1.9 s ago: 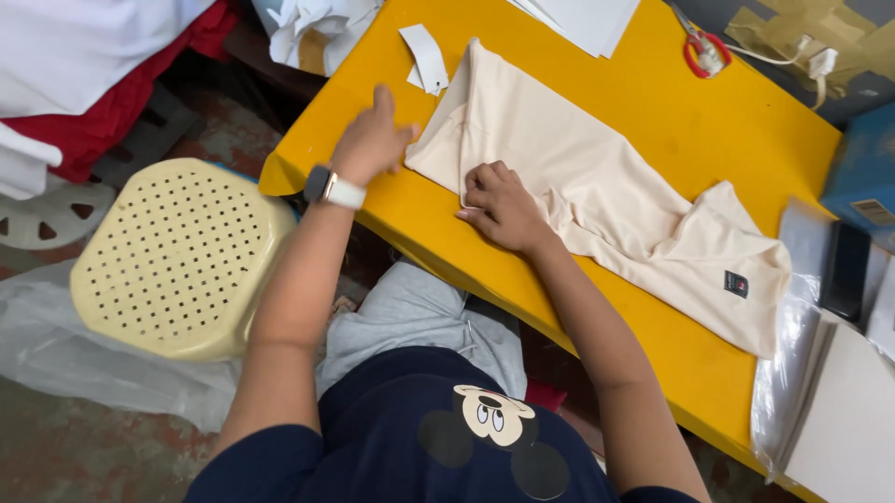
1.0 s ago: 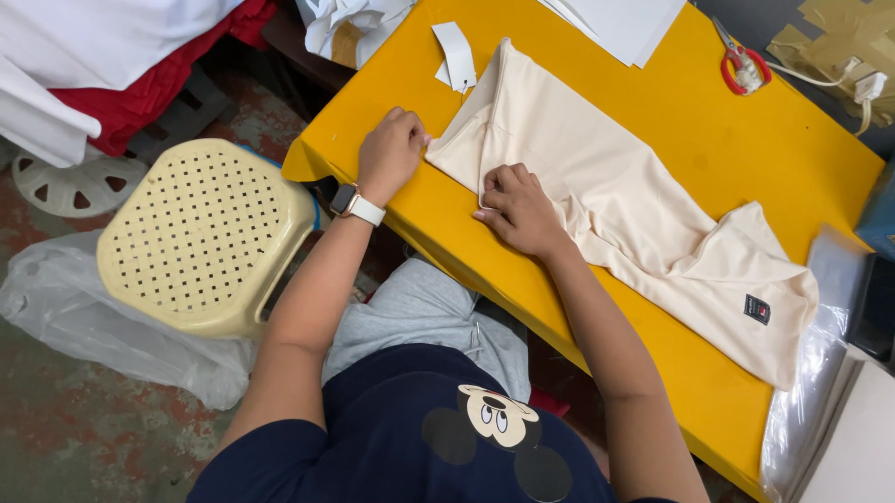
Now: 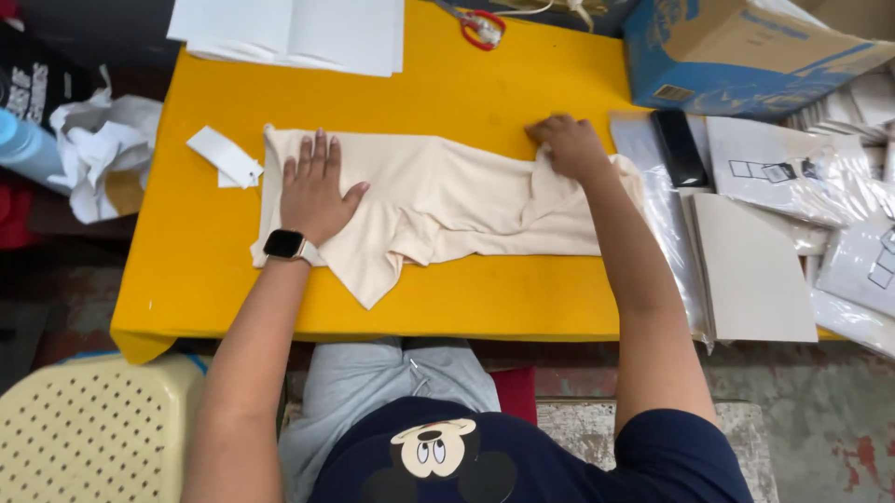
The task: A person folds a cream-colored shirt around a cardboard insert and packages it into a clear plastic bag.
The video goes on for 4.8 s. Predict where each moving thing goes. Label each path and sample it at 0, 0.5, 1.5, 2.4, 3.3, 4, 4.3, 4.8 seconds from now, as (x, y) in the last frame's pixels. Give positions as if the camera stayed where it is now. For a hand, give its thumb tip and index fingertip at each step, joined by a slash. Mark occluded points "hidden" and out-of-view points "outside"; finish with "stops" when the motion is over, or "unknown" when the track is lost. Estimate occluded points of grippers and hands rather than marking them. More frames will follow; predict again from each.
cream-colored shirt: (441, 203) (450, 199) (453, 197) (457, 197) (465, 198) (394, 192) (403, 190) (406, 188)
left hand: (369, 184)/(335, 141) (355, 180)/(339, 146) (340, 183)/(338, 135) (285, 132)/(289, 125) (313, 143)/(302, 111) (291, 183)/(265, 149) (388, 212)/(390, 199) (445, 254)/(444, 247)
right hand: (557, 146)/(538, 126) (656, 224)/(654, 204) (411, 164)/(392, 130) (327, 192)/(317, 176) (321, 212)/(311, 185) (574, 177)/(581, 152) (589, 218)/(588, 204) (588, 183)/(593, 174)

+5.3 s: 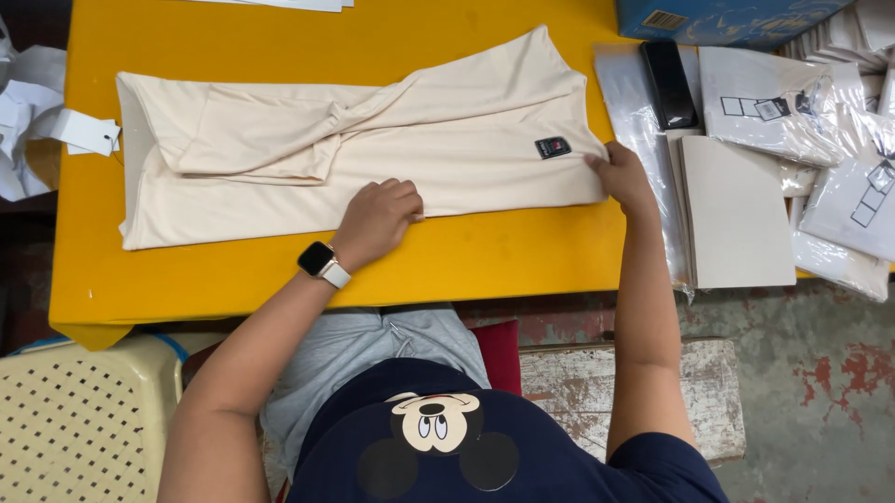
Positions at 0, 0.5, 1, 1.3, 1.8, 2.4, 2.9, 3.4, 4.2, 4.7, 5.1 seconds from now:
cream-colored shirt: (371, 151) (364, 152) (366, 150) (361, 151) (358, 147) (359, 151) (355, 156) (360, 160) (379, 154) (370, 158) (303, 168)
left hand: (422, 210)/(416, 219) (422, 220)/(419, 218) (416, 219)/(414, 215) (409, 221)/(416, 192) (390, 228)/(385, 224) (353, 133)/(333, 89) (297, 126)/(283, 98) (252, 146)/(239, 129) (227, 138)/(206, 127) (278, 145)/(248, 112) (287, 158)/(254, 121)
right hand: (584, 163)/(589, 158) (577, 191)/(598, 173) (597, 204)/(588, 207) (596, 217)/(580, 204) (563, 138)/(563, 122) (538, 55)/(523, 28) (588, 153)/(579, 133) (593, 165)/(576, 153) (332, 100)/(332, 61) (571, 146)/(604, 151) (311, 45)/(326, 33)

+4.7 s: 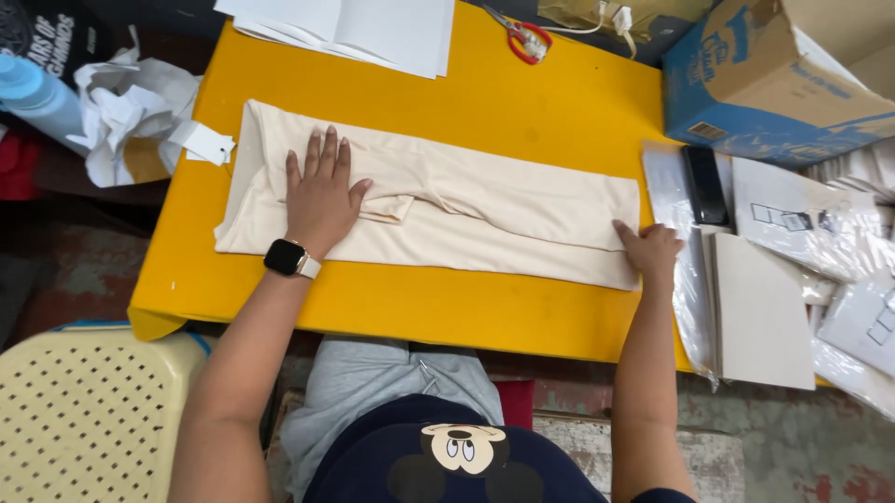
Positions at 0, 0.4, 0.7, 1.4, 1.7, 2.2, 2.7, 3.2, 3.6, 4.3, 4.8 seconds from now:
cream-colored shirt: (436, 200) (380, 199) (294, 194) (499, 233) (514, 236) (502, 226) stops
left hand: (367, 176)/(344, 144) (368, 188)/(345, 151) (321, 184)/(298, 148) (403, 163)/(403, 159) (439, 176)/(426, 181) (452, 145)/(442, 147) (486, 205)/(482, 172) (457, 110)/(437, 83) (470, 135)/(441, 153) (489, 207)/(485, 180) (492, 249)/(492, 224)
right hand: (615, 220)/(643, 230) (422, 100)/(432, 92) (337, 51)/(353, 55) (586, 300)/(585, 293) (582, 186)/(583, 184) (554, 158)/(562, 159) (563, 161)/(561, 142) (554, 157)/(569, 150) (576, 168)/(577, 174) (568, 184)/(574, 182) (564, 166)/(574, 159)

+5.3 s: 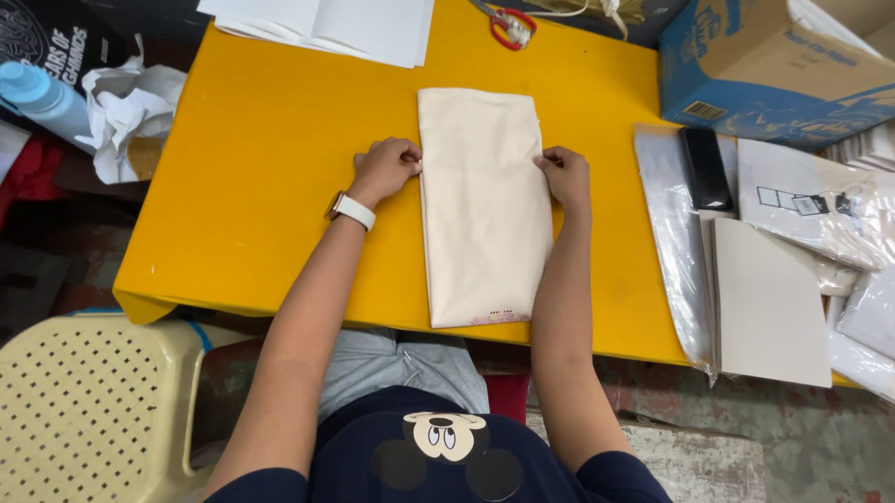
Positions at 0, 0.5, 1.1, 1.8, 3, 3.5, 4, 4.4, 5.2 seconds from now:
cream-colored shirt: (484, 207) (481, 204) (478, 203) (484, 202) (524, 117) (521, 198) (516, 205) (519, 194) (506, 168)
left hand: (420, 167)/(419, 159) (417, 166)/(412, 158) (427, 141)/(420, 131) (477, 292)/(468, 244) (465, 27)/(426, 12) (470, 259)/(468, 242) (489, 244)/(494, 242) (493, 228)/(495, 225) (464, 204)/(462, 204)
right hand: (536, 159)/(539, 156) (535, 160)/(537, 157) (537, 149)/(539, 149) (542, 266)/(558, 234) (641, 37)/(661, 35) (583, 268)/(588, 257) (511, 300)/(518, 281) (493, 263)/(502, 256) (449, 196)/(471, 187)

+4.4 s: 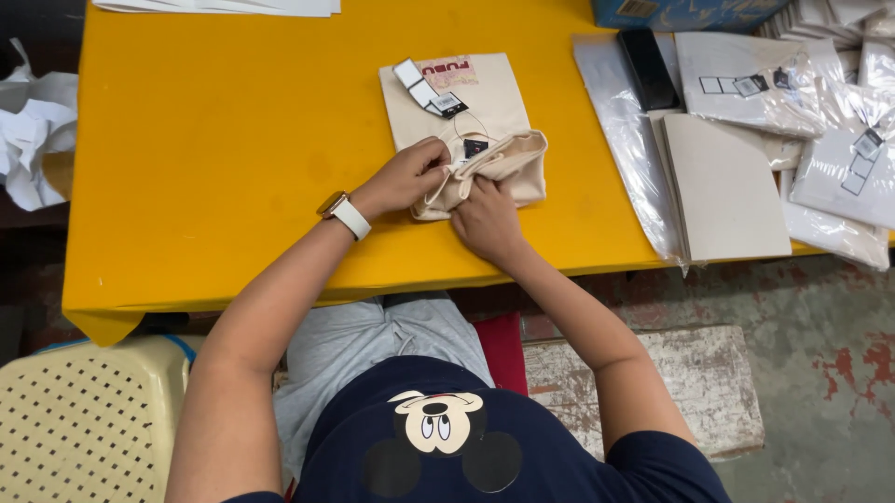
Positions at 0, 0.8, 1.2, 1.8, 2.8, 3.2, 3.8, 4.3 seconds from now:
cream-colored shirt: (461, 133) (444, 109) (441, 104) (445, 114) (439, 113) (434, 110) stops
left hand: (442, 172)/(444, 169) (407, 153)/(406, 154) (452, 205)/(463, 186) (493, 137)/(483, 137) (466, 178)/(465, 169) (373, 177)/(377, 171) (441, 208)/(451, 197) (457, 203)/(466, 192)
right hand: (452, 210)/(459, 201) (394, 153)/(416, 140) (463, 161)/(471, 131) (507, 185)/(509, 190) (503, 192)/(518, 176) (381, 168)/(375, 155) (489, 182)/(500, 166) (488, 185)/(485, 186)

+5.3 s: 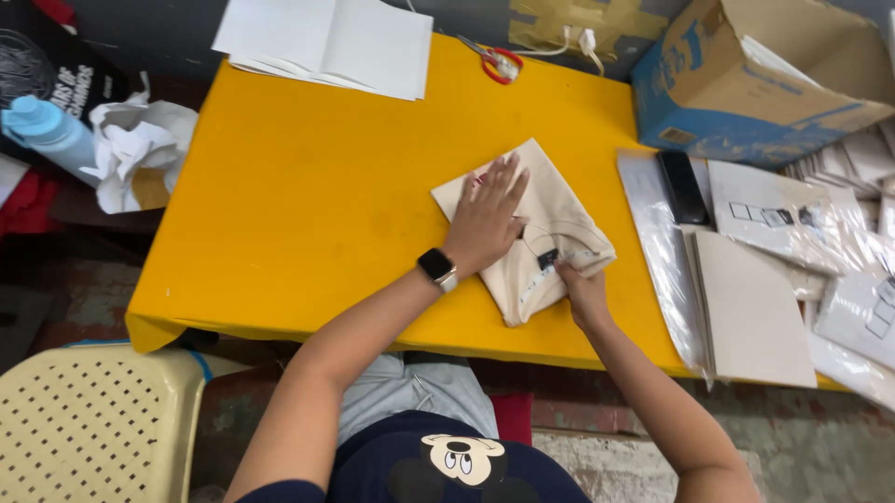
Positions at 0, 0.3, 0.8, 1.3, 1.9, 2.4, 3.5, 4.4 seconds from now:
cream-colored shirt: (527, 231) (527, 224) (538, 224) (538, 271) (509, 250) (510, 256) (511, 254) (516, 265)
folded white paper insert: (329, 39) (327, 16) (374, 52) (415, 193) (401, 193) (400, 197) (473, 228) (473, 239)
left hand: (526, 229)/(526, 190) (420, 87)/(427, 87) (400, 104)/(402, 106) (435, 282)/(430, 280) (397, 239)/(402, 210) (394, 241)/(400, 211) (517, 271)/(516, 276) (468, 217)/(465, 195)
right hand: (556, 257)/(576, 243) (556, 253)/(578, 236) (576, 251)/(581, 240) (588, 287)/(593, 270) (559, 260)/(562, 243) (555, 263)/(560, 252) (526, 244)/(540, 225) (485, 277)/(489, 242)

